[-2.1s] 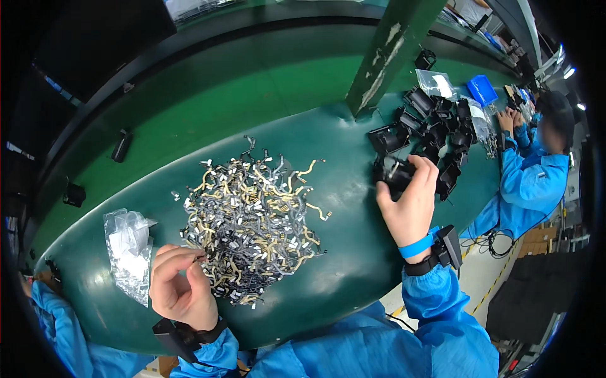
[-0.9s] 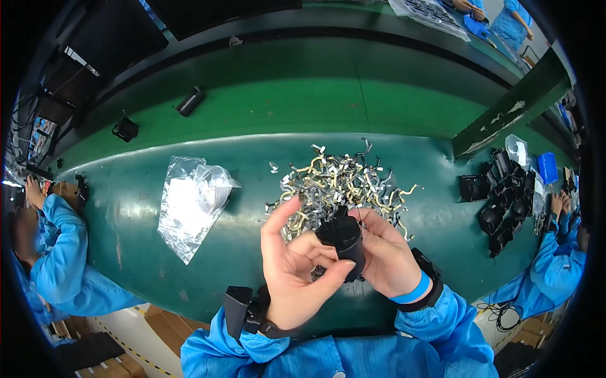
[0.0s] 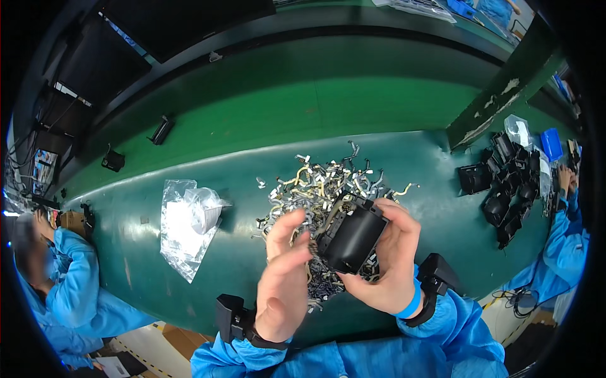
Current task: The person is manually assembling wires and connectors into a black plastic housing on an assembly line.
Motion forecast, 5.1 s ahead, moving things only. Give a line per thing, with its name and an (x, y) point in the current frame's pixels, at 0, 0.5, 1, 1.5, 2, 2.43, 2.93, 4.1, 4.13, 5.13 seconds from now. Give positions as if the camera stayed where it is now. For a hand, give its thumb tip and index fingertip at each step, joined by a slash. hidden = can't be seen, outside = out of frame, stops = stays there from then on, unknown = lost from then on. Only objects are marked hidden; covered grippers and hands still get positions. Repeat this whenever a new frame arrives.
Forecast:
black plastic housing: (351, 236) (358, 235) (346, 232) (345, 234) (325, 249) (313, 255) (323, 249) (327, 241) (328, 241) (319, 246)
thin flex cable: (324, 227) (350, 216) (332, 216) (331, 206) (310, 234) (298, 245) (308, 249) (327, 224) (329, 221) (322, 235)
left hand: (269, 315)/(297, 246) (286, 297)/(344, 249) (258, 285)/(312, 234) (272, 285)/(306, 223) (307, 269)/(280, 241) (294, 252)/(262, 256) (306, 252)/(270, 256) (308, 270)/(299, 228) (307, 274)/(303, 225) (342, 268)/(302, 238)
right hand: (339, 269)/(379, 208) (333, 273)/(390, 212) (344, 266)/(373, 204) (338, 272)/(374, 209) (328, 276)/(344, 228) (319, 280)/(323, 243) (328, 273)/(331, 246) (333, 266)/(347, 232) (332, 266)/(349, 231) (333, 279)/(331, 242)

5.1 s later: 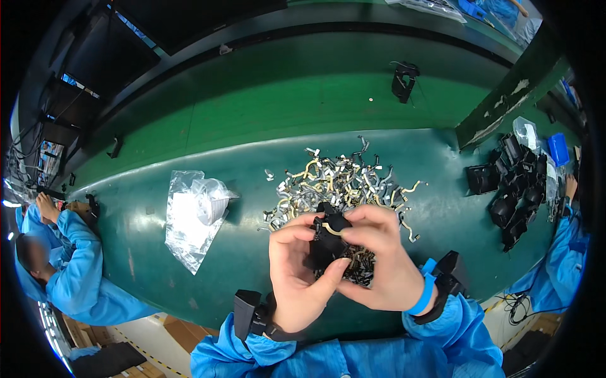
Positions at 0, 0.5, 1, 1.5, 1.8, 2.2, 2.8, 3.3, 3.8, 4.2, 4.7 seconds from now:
black plastic housing: (328, 240) (344, 244) (352, 256) (338, 243) (338, 244) (338, 245) (336, 247) (336, 253) (333, 249) (332, 247) (343, 254)
thin flex cable: (331, 230) (360, 242) (356, 238) (349, 240) (348, 243) (339, 249) (339, 256) (341, 260) (349, 254) (355, 248) (349, 247)
left hand: (349, 263)/(311, 232) (353, 261)/(341, 244) (354, 291)/(334, 241) (351, 268)/(332, 239) (350, 267)/(336, 242) (332, 251)/(326, 252) (331, 250)/(322, 256) (327, 255)/(321, 253) (353, 273)/(325, 247) (348, 270)/(324, 242) (353, 287)/(331, 246)
right hand: (340, 274)/(341, 236) (376, 247)/(376, 234) (385, 244)/(378, 235) (361, 261)/(363, 235) (359, 261)/(359, 233) (346, 269)/(347, 244) (346, 272)/(349, 253) (349, 269)/(354, 245) (363, 260)/(365, 258) (372, 253)/(371, 246) (378, 245)/(371, 239)

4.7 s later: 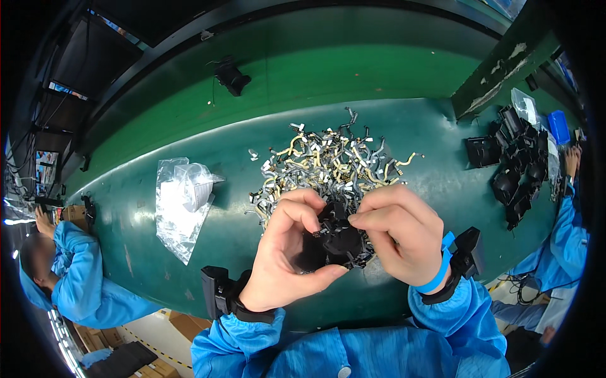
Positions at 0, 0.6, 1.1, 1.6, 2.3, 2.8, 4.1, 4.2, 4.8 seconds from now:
black plastic housing: (330, 236) (300, 228) (298, 233) (303, 242) (320, 244) (314, 243) (329, 50) (303, 58) (303, 58)
thin flex cable: (336, 228) (317, 198) (318, 205) (318, 222) (317, 218) (316, 213) hidden hidden hidden
left hand: (344, 272)/(316, 228) (322, 237)/(296, 206) (303, 226)/(300, 226) (313, 235)/(301, 234) (295, 229)/(283, 210) (302, 228)/(299, 217) (228, 196)/(224, 176) (228, 198)/(221, 179) (255, 198)/(256, 182)
right hand: (369, 224)/(360, 218) (322, 251)/(328, 216) (345, 245)/(330, 216) (334, 255)/(316, 227) (334, 260)/(328, 220) (331, 261)/(325, 212) (354, 68)/(366, 32) (345, 87)/(352, 56) (335, 190)/(333, 190)

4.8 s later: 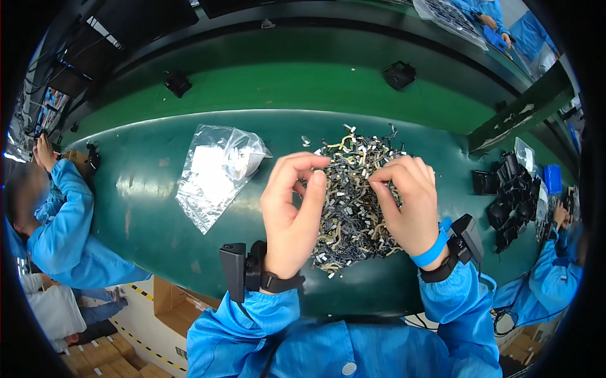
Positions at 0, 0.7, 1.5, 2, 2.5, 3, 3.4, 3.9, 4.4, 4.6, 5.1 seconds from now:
thin flex cable: hidden (378, 211) (373, 202) (366, 202) (378, 206) (378, 210) (393, 209) (382, 220) (405, 202) (402, 195) (361, 211)
small white backing tab: hidden hidden hidden hidden hidden hidden (375, 207) (366, 212) (225, 153) hidden hidden
left hand: (318, 174)/(321, 161) (368, 221)/(365, 204) (351, 210)/(347, 212) (354, 208)/(353, 208) (358, 220)/(358, 213) (355, 219)/(363, 207) (364, 215)/(371, 204) (351, 216)/(359, 206) (222, 159)/(219, 157) (225, 159)/(223, 155) (352, 220)/(357, 210)
right hand: (378, 185)/(379, 183) (386, 200)/(392, 195) (391, 199)/(394, 194) (377, 209)/(377, 180) (376, 214)/(375, 208) (361, 228)/(362, 218) (375, 216)/(371, 214) (369, 223)/(371, 220) (389, 207)/(387, 211) (393, 203)/(391, 219) (366, 208)/(368, 231)

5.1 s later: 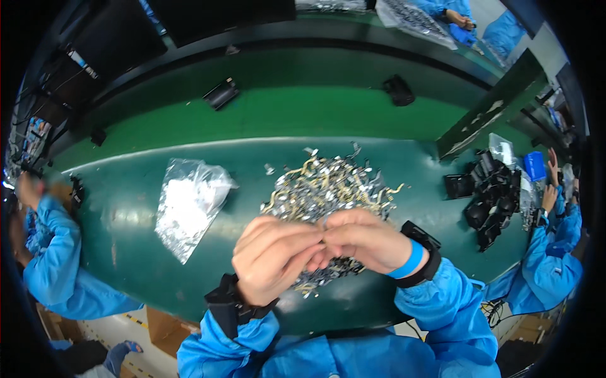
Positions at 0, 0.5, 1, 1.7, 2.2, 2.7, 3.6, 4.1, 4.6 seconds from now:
black plastic housing: (399, 91) (382, 82) (376, 91) (217, 110) stops
black plastic housing: (459, 186) hidden hidden hidden (461, 183) (354, 224) (362, 229) (357, 232) (323, 205)
thin flex cable: (322, 234) (304, 243) (281, 221) (263, 214) (279, 212) (335, 203) (362, 210) (359, 213) hidden
left hand: (315, 243)/(315, 235) (298, 237)/(296, 230) (271, 219)/(272, 212) (242, 221)/(246, 206) (259, 220)/(264, 203) (279, 255)/(325, 208) (317, 264)/(350, 230) (321, 262)/(348, 233) (284, 226)/(293, 184)
right hand: (326, 232)/(331, 253) (388, 110)/(382, 81) (378, 109)/(382, 74) (428, 181)/(442, 162) (452, 192)/(482, 175) (346, 249)/(382, 194) (340, 254)/(395, 207) (339, 257)/(394, 207) (319, 231)/(367, 189)

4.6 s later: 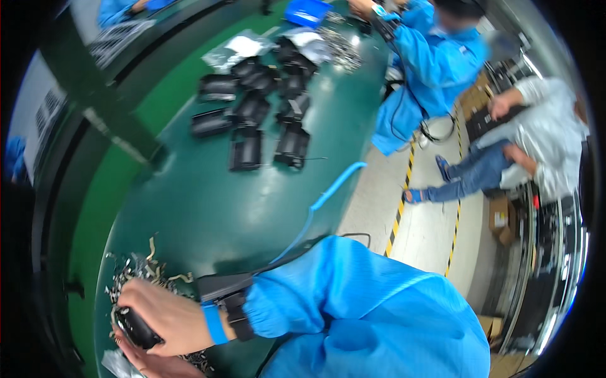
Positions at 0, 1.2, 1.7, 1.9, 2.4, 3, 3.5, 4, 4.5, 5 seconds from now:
black plastic housing: (137, 327) (149, 370) (153, 343) (153, 340) (157, 342) (153, 335) (148, 328) (147, 329) (157, 342) (163, 339)
thin flex cable: hidden (130, 377) (142, 346) (144, 346) (149, 346) (138, 321) (137, 315) (140, 317) (147, 328) (154, 326)
left hand: (137, 365)/(117, 336) outside (147, 349)/(145, 363) (148, 349)/(146, 363) (156, 346)/(148, 361) (158, 359)/(141, 330) (171, 357)/(142, 330) (172, 356)/(145, 333) (179, 336)/(146, 342) (188, 340)/(151, 341)
right hand: (152, 344)/(125, 305) (170, 377)/(135, 363) (182, 353)/(143, 333) (186, 351)/(149, 337) (193, 349)/(146, 339) (185, 349)/(144, 313) (180, 336)/(137, 313) (178, 331)/(134, 325) (184, 349)/(143, 345) (160, 321)/(141, 312)

